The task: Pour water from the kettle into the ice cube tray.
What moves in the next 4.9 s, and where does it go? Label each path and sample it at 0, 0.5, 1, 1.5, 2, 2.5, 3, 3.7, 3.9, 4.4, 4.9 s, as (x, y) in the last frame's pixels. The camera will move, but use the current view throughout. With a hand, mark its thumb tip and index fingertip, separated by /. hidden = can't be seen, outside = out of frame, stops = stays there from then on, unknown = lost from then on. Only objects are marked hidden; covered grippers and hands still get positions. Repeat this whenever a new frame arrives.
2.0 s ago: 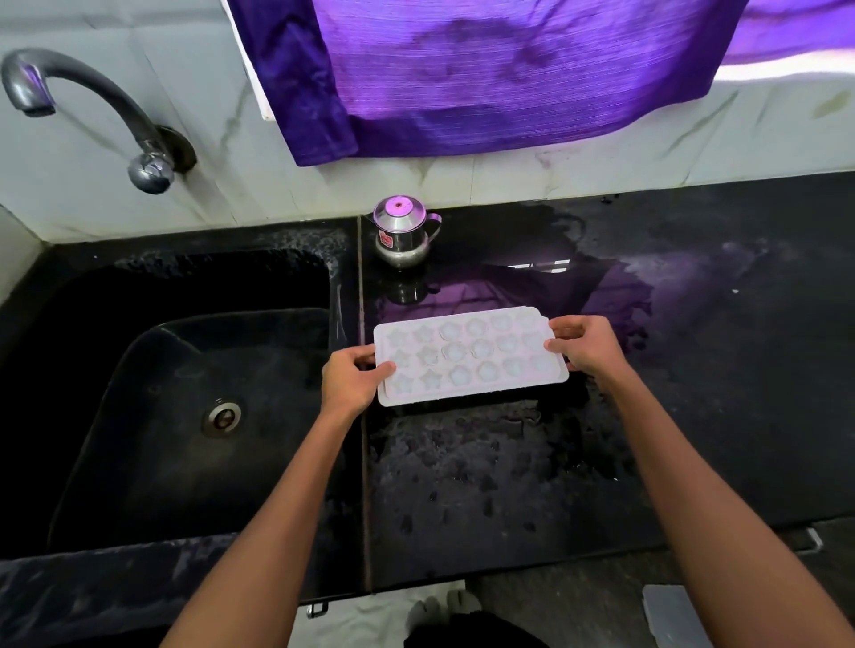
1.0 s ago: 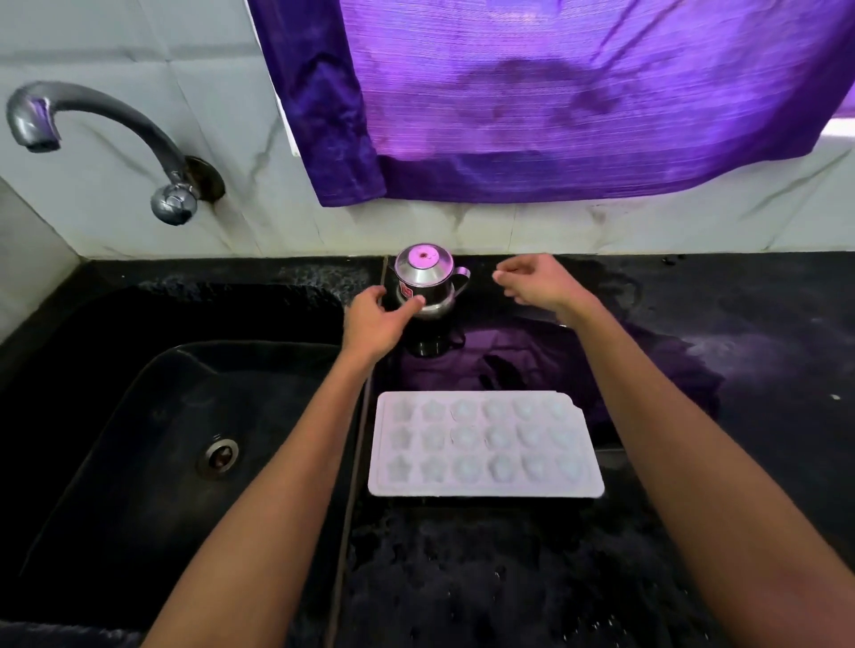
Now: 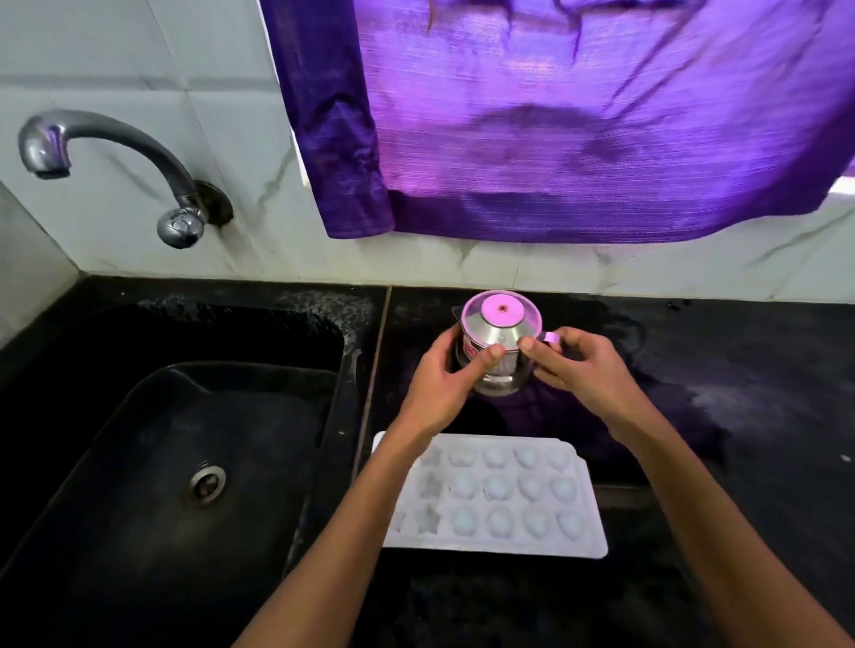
small steel kettle with lid: (500, 343) (650, 463) (653, 486) (670, 498) (681, 502) (692, 512) (700, 534) (705, 535) (707, 532) (714, 565) (722, 575)
left hand: (506, 351)/(482, 324) (658, 465)/(622, 430) (658, 475)/(637, 459) (660, 481)/(652, 475) (672, 488)/(665, 479) (697, 514)/(668, 476) (700, 530)/(683, 501) (707, 529)/(682, 499) (720, 540)/(679, 488) (720, 567)/(685, 521) (728, 573)/(697, 533)
right hand: (524, 341)/(540, 362) (697, 472)/(696, 475) (685, 488)/(694, 476) (699, 494)/(711, 486) (715, 499)/(729, 498) (747, 523)/(742, 504) (738, 526)/(753, 526) (754, 542)/(756, 531) (777, 558)/(768, 530) (765, 571)/(767, 557) (774, 577)/(782, 569)

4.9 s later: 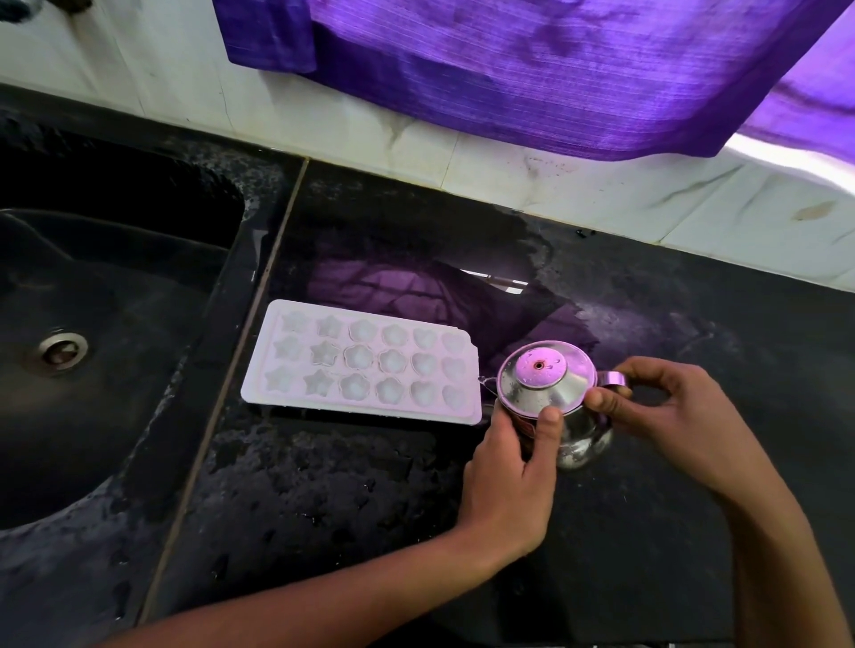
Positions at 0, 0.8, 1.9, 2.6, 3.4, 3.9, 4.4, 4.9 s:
small steel kettle with lid: (553, 404) (538, 347) (517, 336) (518, 361) (513, 372) (516, 372) (513, 385) (513, 411)
left hand: (557, 405)/(543, 387) (540, 349)/(523, 339) (504, 331)/(508, 327) (488, 404)/(492, 347) (484, 408)/(494, 356) (483, 411)/(496, 353) (484, 458)/(479, 367) (480, 468)/(494, 400)
right hand: (589, 399)/(596, 403) (575, 343)/(576, 345) (540, 316)/(552, 330) (545, 350)/(557, 358) (541, 358)/(555, 367) (544, 358)/(558, 367) (540, 380)/(561, 385) (538, 397)/(558, 394)

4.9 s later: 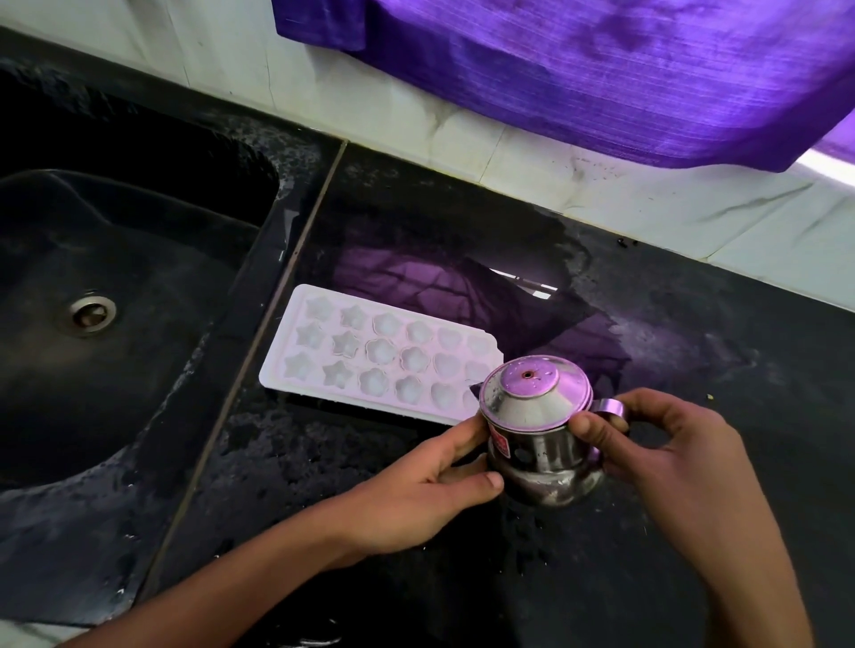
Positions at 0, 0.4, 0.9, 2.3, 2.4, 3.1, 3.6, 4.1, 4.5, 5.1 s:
small steel kettle with lid: (541, 429) (551, 431) (556, 419) (514, 337) (514, 337) (500, 392) (493, 393) (494, 391) (491, 385) (498, 434)
left hand: (498, 484)/(520, 413) (505, 483)/(524, 410) (508, 479)/(527, 394) (478, 391)/(483, 323) (478, 392)/(485, 328) (453, 442)/(467, 371) (447, 430)/(464, 364) (450, 441)/(464, 370) (444, 443)/(456, 364) (456, 496)/(476, 411)
right hand: (576, 421)/(593, 416) (584, 418)/(600, 419) (607, 428)/(614, 419) (541, 306)/(552, 317) (542, 309)/(554, 319) (526, 383)/(541, 387) (516, 367)/(541, 401) (509, 360)/(537, 390) (510, 373)/(529, 384) (517, 414)/(542, 438)

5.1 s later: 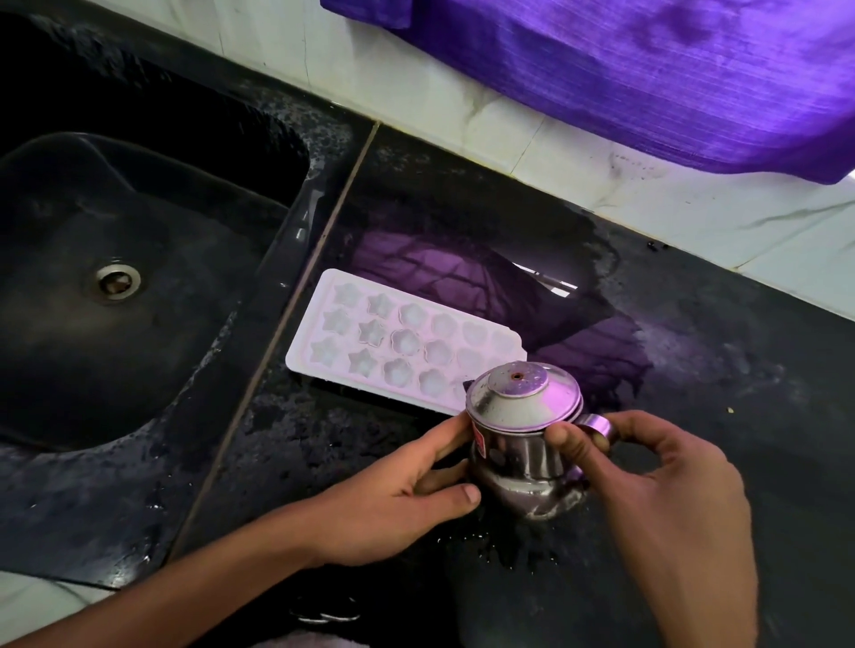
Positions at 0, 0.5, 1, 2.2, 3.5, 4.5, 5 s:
small steel kettle with lid: (528, 438) (532, 433) (548, 424) (497, 333) (500, 343) (504, 359) (506, 357)
left hand: (477, 495)/(502, 412) (480, 487)/(505, 405) (498, 497)/(504, 389) (471, 393)/(468, 308) (471, 409)/(468, 323) (479, 424)/(470, 334) (479, 427)/(473, 333)
right hand: (556, 424)/(576, 448) (552, 422)/(580, 446) (588, 433)/(598, 412) (510, 307)/(539, 333) (530, 336)/(543, 340) (520, 334)/(547, 342) (525, 333)/(551, 340)

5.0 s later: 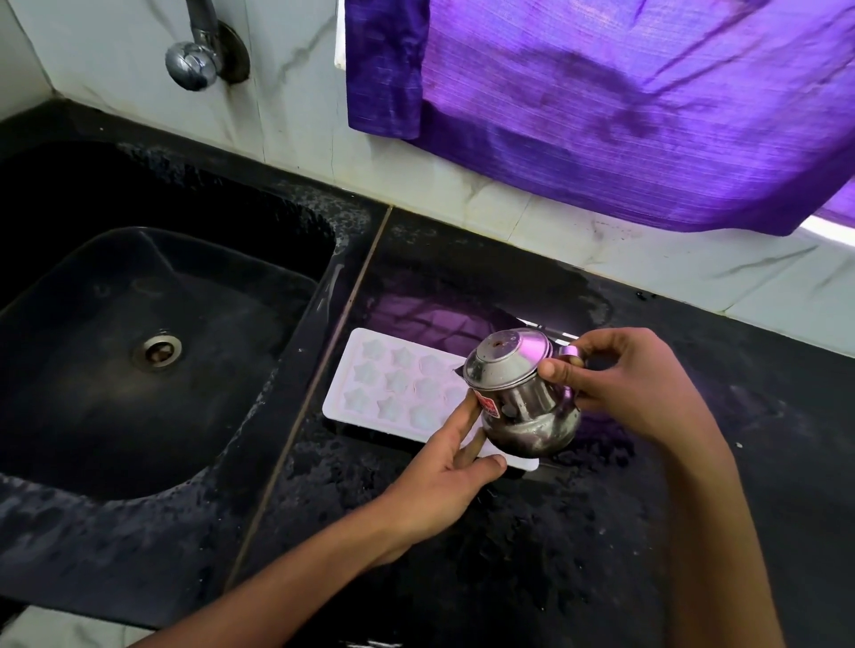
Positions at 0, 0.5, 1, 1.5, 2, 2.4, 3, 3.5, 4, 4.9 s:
small steel kettle with lid: (521, 391) (524, 384) (513, 418) (512, 417) (518, 416) (517, 402) (485, 349) (481, 348) (484, 347) (486, 370)
left hand: (503, 458)/(490, 374) (505, 418)/(498, 370) (497, 432)/(504, 405) (491, 430)/(502, 410) (501, 421)/(508, 404) (490, 412)/(501, 392) (458, 347)/(480, 349) (454, 352)/(481, 359) (461, 350)/(476, 341) (458, 372)/(476, 362)
right hand: (535, 367)/(558, 375) (559, 380)/(564, 379) (528, 410)/(549, 415) (523, 402)/(553, 410) (531, 409)/(557, 416) (539, 396)/(556, 401) (498, 330)/(517, 331) (492, 328)/(509, 326) (509, 341)/(519, 335) (512, 340)/(509, 335)

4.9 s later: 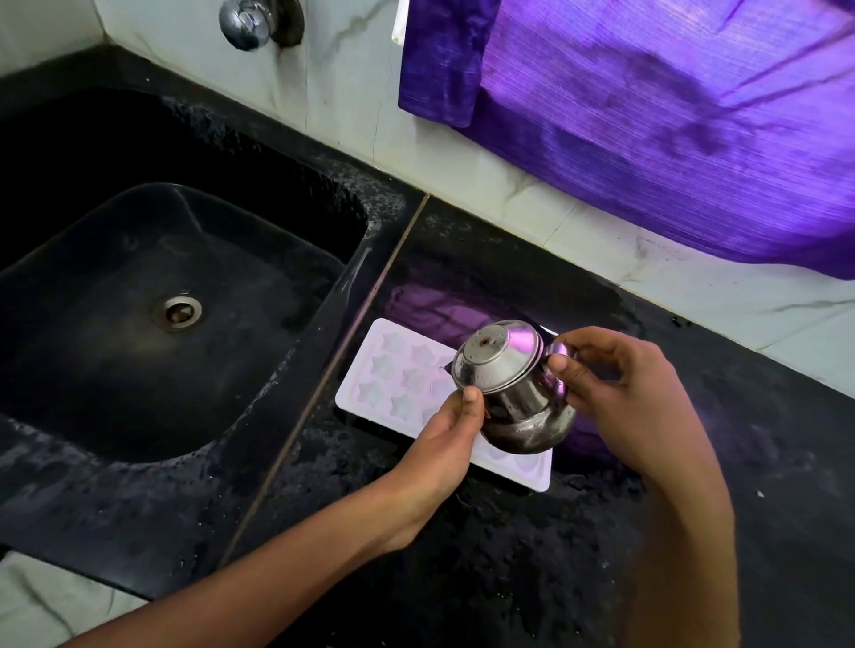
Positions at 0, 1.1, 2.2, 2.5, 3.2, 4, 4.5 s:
small steel kettle with lid: (512, 385) (500, 398) (503, 398) (495, 386) (476, 334) (472, 339) (471, 332)
left hand: (483, 383)/(501, 373) (480, 406)/(472, 372) (489, 407)/(476, 365) (483, 393)/(465, 350) (448, 327)/(468, 321) (444, 332)/(464, 327) (446, 338)/(449, 309)
right hand: (545, 358)/(542, 353) (567, 377)/(542, 377) (570, 379)/(546, 379) (558, 368)/(538, 364) (518, 311)/(506, 298) (511, 311)/(501, 293) (523, 316)/(505, 298)

